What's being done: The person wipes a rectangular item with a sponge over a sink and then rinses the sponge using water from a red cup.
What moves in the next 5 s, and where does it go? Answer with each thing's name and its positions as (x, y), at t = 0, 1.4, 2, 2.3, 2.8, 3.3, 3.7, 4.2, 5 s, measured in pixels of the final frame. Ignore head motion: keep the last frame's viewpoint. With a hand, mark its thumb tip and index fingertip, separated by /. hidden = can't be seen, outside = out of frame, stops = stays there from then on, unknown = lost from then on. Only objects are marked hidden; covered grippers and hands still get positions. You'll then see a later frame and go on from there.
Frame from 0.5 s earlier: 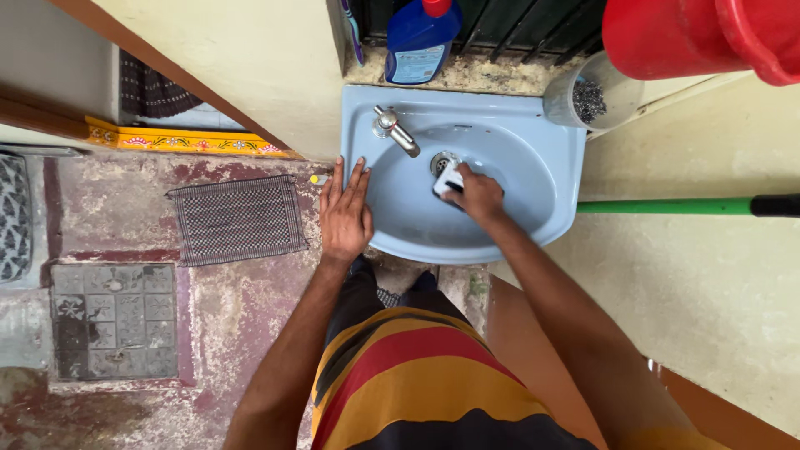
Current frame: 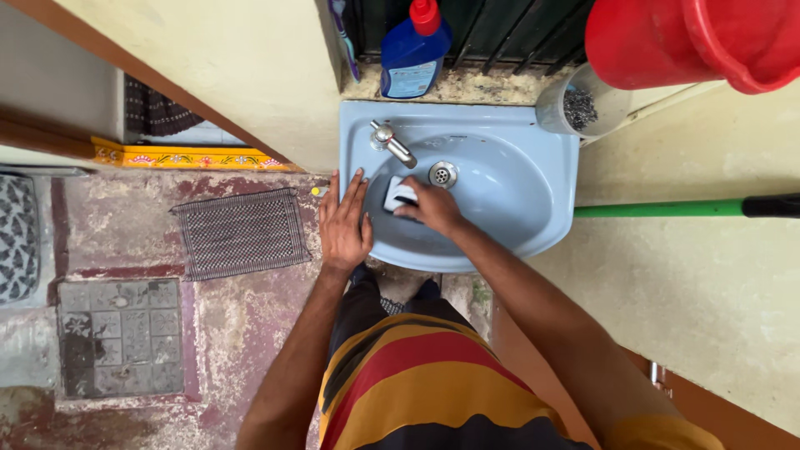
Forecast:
white and black scrubbing sponge: (401, 195) (416, 219) (414, 220) (452, 207) (425, 222) (424, 219) (473, 206) (500, 221) (518, 219)
left hand: (365, 216)/(363, 182) (383, 173)/(371, 138) (385, 204)/(365, 168) (392, 224)/(368, 192) (407, 252)/(402, 250) (414, 202)/(415, 195) (433, 247)/(431, 245) (429, 266)/(429, 258) (429, 275)/(431, 258)
right hand: (395, 215)/(405, 186) (405, 232)/(413, 205) (405, 231)/(418, 205) (440, 221)/(458, 194) (417, 234)/(425, 211) (414, 241)/(419, 208) (455, 221)/(474, 196) (481, 234)/(500, 211) (501, 237)/(529, 212)

